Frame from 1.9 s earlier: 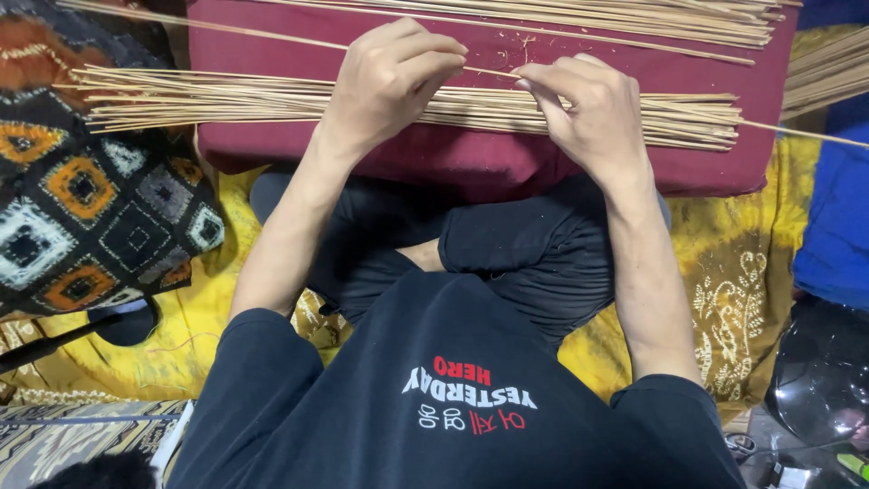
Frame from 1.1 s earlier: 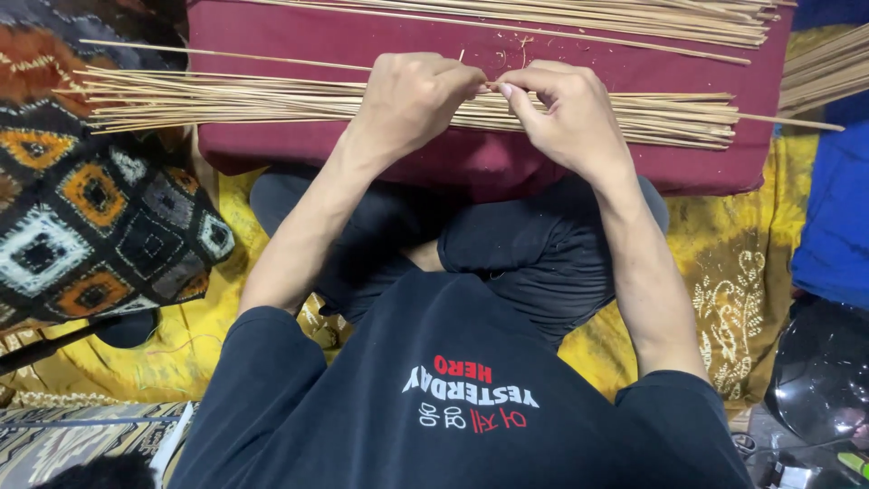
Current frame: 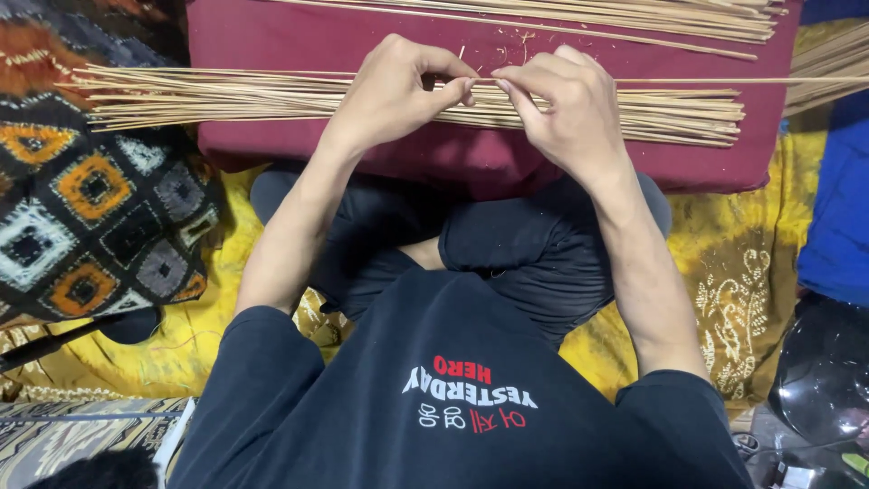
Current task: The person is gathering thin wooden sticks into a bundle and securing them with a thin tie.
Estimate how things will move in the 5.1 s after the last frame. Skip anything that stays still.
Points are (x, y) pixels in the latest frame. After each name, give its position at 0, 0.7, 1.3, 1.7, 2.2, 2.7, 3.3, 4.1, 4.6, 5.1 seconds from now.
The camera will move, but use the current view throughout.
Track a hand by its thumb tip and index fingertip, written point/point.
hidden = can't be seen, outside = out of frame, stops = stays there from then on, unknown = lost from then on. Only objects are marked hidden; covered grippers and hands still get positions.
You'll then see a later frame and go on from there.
thin wooden stick: (523, 80) (541, 76) (548, 74) (515, 67) (472, 72) (453, 65) (415, 66) (423, 68) (410, 65) (409, 65)
left hand: (460, 86)/(473, 80) (462, 81)/(466, 72) (483, 76)/(452, 79) (433, 86)/(473, 58) (484, 70)/(444, 69) (459, 69)/(469, 59) (471, 71)/(471, 64) (488, 76)/(479, 72) (475, 74)/(470, 66) (475, 76)/(462, 74)
right hand: (503, 83)/(500, 76) (505, 79)/(497, 68) (508, 75)/(504, 63) (514, 72)/(516, 56) (515, 80)/(506, 66) (521, 70)/(519, 55) (526, 71)/(533, 66) (523, 71)/(526, 58) (525, 66)/(531, 54) (521, 70)/(527, 62)

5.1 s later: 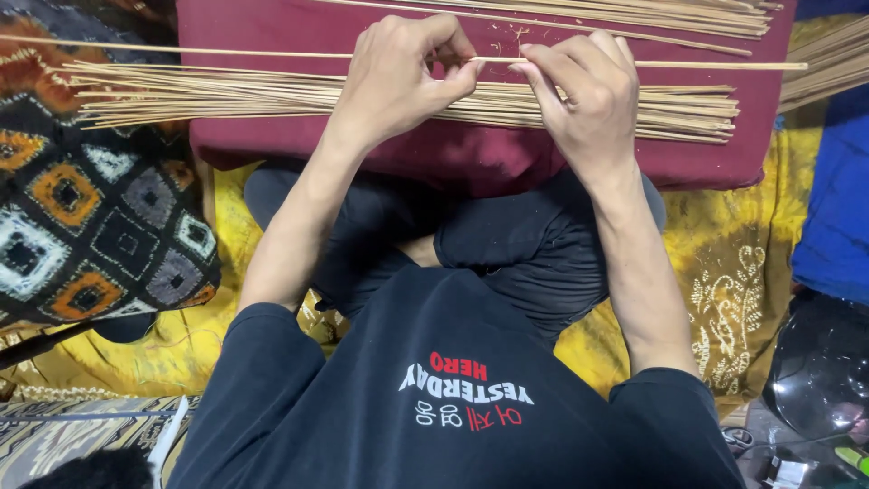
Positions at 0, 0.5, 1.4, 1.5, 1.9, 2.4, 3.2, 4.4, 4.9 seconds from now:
thin wooden stick: (405, 57) (405, 59) (376, 46) (372, 51) (304, 34) (318, 61) (254, 66) (249, 64) (239, 66)
left hand: (472, 68)/(459, 67) (478, 69)/(446, 67) (477, 59)/(485, 49) (468, 53)/(480, 45) (497, 58)/(479, 62) (489, 63)/(481, 59) (481, 70)/(498, 53) (481, 66)/(489, 61) (488, 72)/(491, 55)
right hand: (519, 62)/(525, 55) (514, 66)/(520, 51) (526, 59)/(527, 44) (537, 48)/(543, 42) (528, 70)/(525, 63) (535, 71)/(532, 67) (555, 61)/(560, 61) (564, 57)/(570, 17) (528, 78)/(513, 57)

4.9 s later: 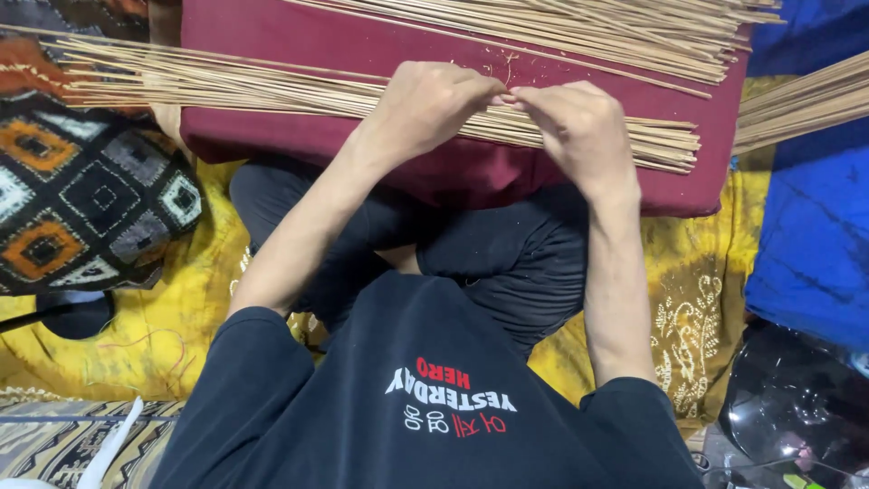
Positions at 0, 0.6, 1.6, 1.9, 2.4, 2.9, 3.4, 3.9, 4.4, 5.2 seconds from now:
thin wooden stick: (258, 69) (374, 79) (412, 110) (417, 108) hidden hidden hidden hidden hidden hidden
thin wooden stick: (414, 27) (414, 27) (414, 27) (414, 27) (445, 32) (456, 10) (425, 50) (353, 48) (298, 36) (299, 53)
left hand: (493, 100)/(497, 84) (439, 88)/(452, 78) (424, 119)/(419, 111) (423, 136)/(425, 97) (448, 42)/(447, 35) (458, 31)/(465, 19) (488, 73)/(501, 58) (483, 75)/(488, 64) (455, 56)/(477, 55) (476, 76)/(486, 63)
right hand: (527, 109)/(515, 89) (575, 104)/(568, 91) (572, 141)/(578, 129) (561, 150)/(576, 136) (564, 76)/(569, 71) (566, 55)/(569, 46) (530, 82)/(527, 64) (529, 87)/(512, 73) (591, 78)/(562, 57) (561, 85)/(548, 78)

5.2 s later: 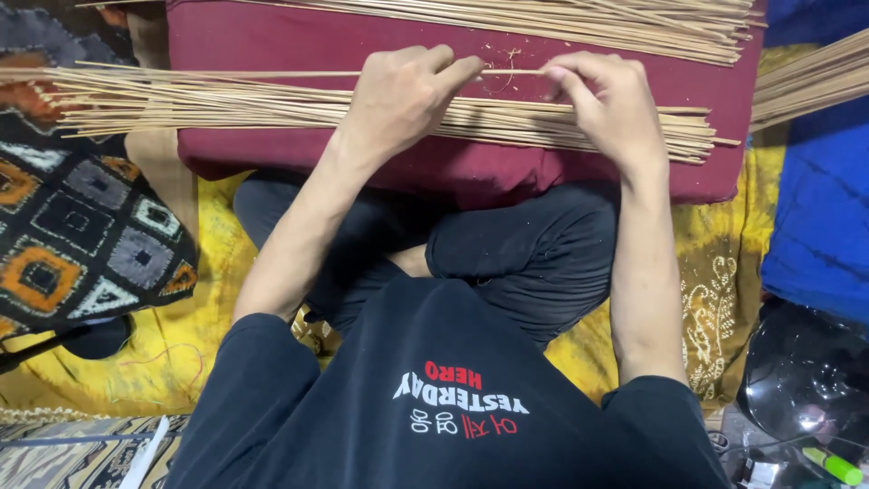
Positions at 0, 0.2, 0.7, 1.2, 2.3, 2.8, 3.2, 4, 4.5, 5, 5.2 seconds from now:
thin wooden stick: (251, 73) (257, 77) (322, 66) (420, 69) (486, 51) (498, 59) (504, 62) (575, 68) (598, 49) (620, 75) (607, 72)
left hand: (464, 68)/(473, 54) (466, 81)/(476, 70) (451, 69)/(451, 61) (477, 76)/(487, 65) (518, 69)/(505, 80) (492, 65)/(518, 77) (498, 68)/(527, 74) (502, 74)/(518, 89) (494, 50)/(498, 65) (506, 73)/(494, 93) (494, 70)/(489, 84)
right hand: (554, 72)/(540, 66) (529, 88)/(516, 78) (549, 79)/(540, 74) (511, 82)/(506, 68) (556, 66)/(540, 60) (574, 65)/(554, 74) (560, 76)/(556, 72) (558, 75)/(548, 77) (579, 63)/(569, 59) (545, 80)/(530, 78) (565, 80)/(549, 75)

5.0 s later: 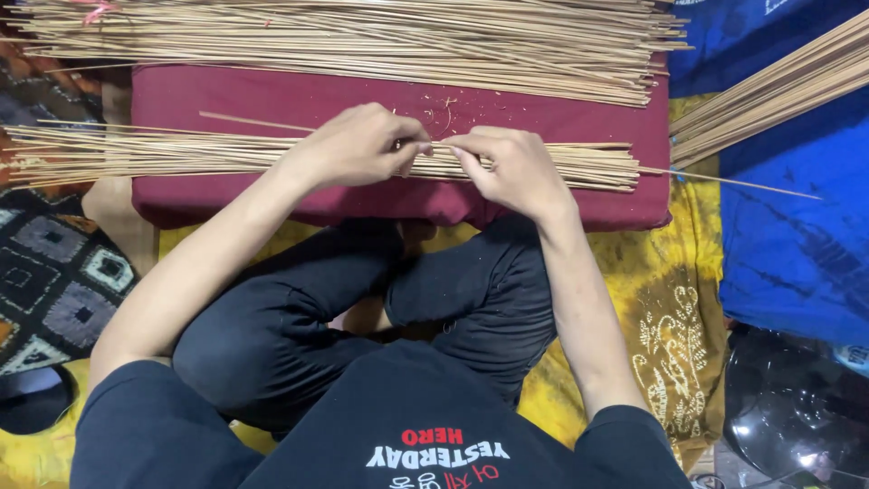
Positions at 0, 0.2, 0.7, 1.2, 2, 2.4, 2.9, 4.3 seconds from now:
thin wooden stick: (513, 148) (502, 146) (491, 151) (488, 151) (495, 142) (480, 141) (486, 142) (536, 142)
left hand: (419, 150)/(412, 167) (406, 148)/(406, 159) (416, 152)/(410, 149) (419, 147)/(409, 139) (425, 142)/(427, 142) (427, 144)/(417, 141) (424, 143)/(416, 139) (411, 138)/(430, 138)
right hand: (457, 152)/(444, 151) (474, 151)/(460, 148) (462, 157)/(453, 150) (468, 157)/(452, 149) (465, 142)/(463, 139) (462, 144)/(457, 139) (464, 145)/(457, 138) (474, 141)/(462, 138)

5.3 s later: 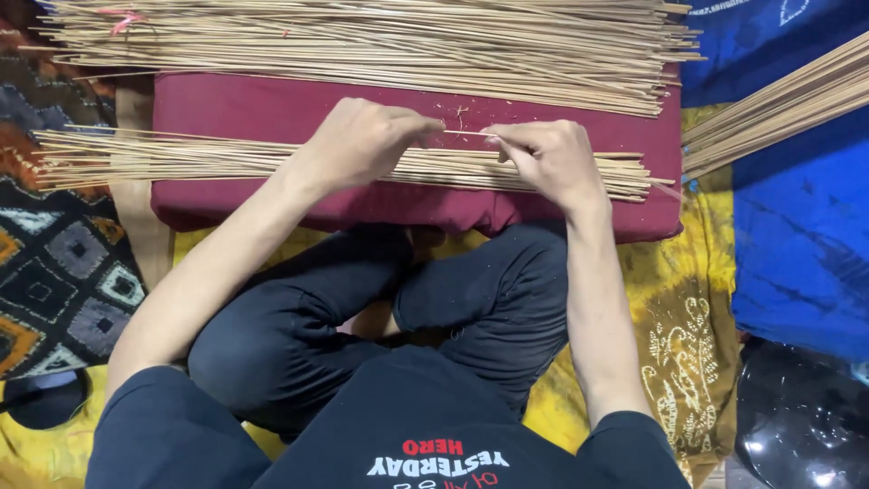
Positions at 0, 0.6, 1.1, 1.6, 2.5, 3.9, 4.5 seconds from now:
thin wooden stick: (543, 144) (564, 148) (621, 160) (529, 130) (392, 111) (305, 104) (236, 94)
left hand: (414, 131)/(432, 134) (412, 139)/(434, 143) (328, 101)/(364, 76) (332, 78)/(359, 84) (415, 106)/(434, 109) (419, 105)/(439, 104) (423, 112)/(443, 115)
right hand: (501, 140)/(487, 133) (491, 145)/(476, 143) (498, 117)/(490, 116) (484, 130)/(470, 119) (471, 125)/(458, 124) (504, 121)/(490, 119) (486, 132)/(473, 130)

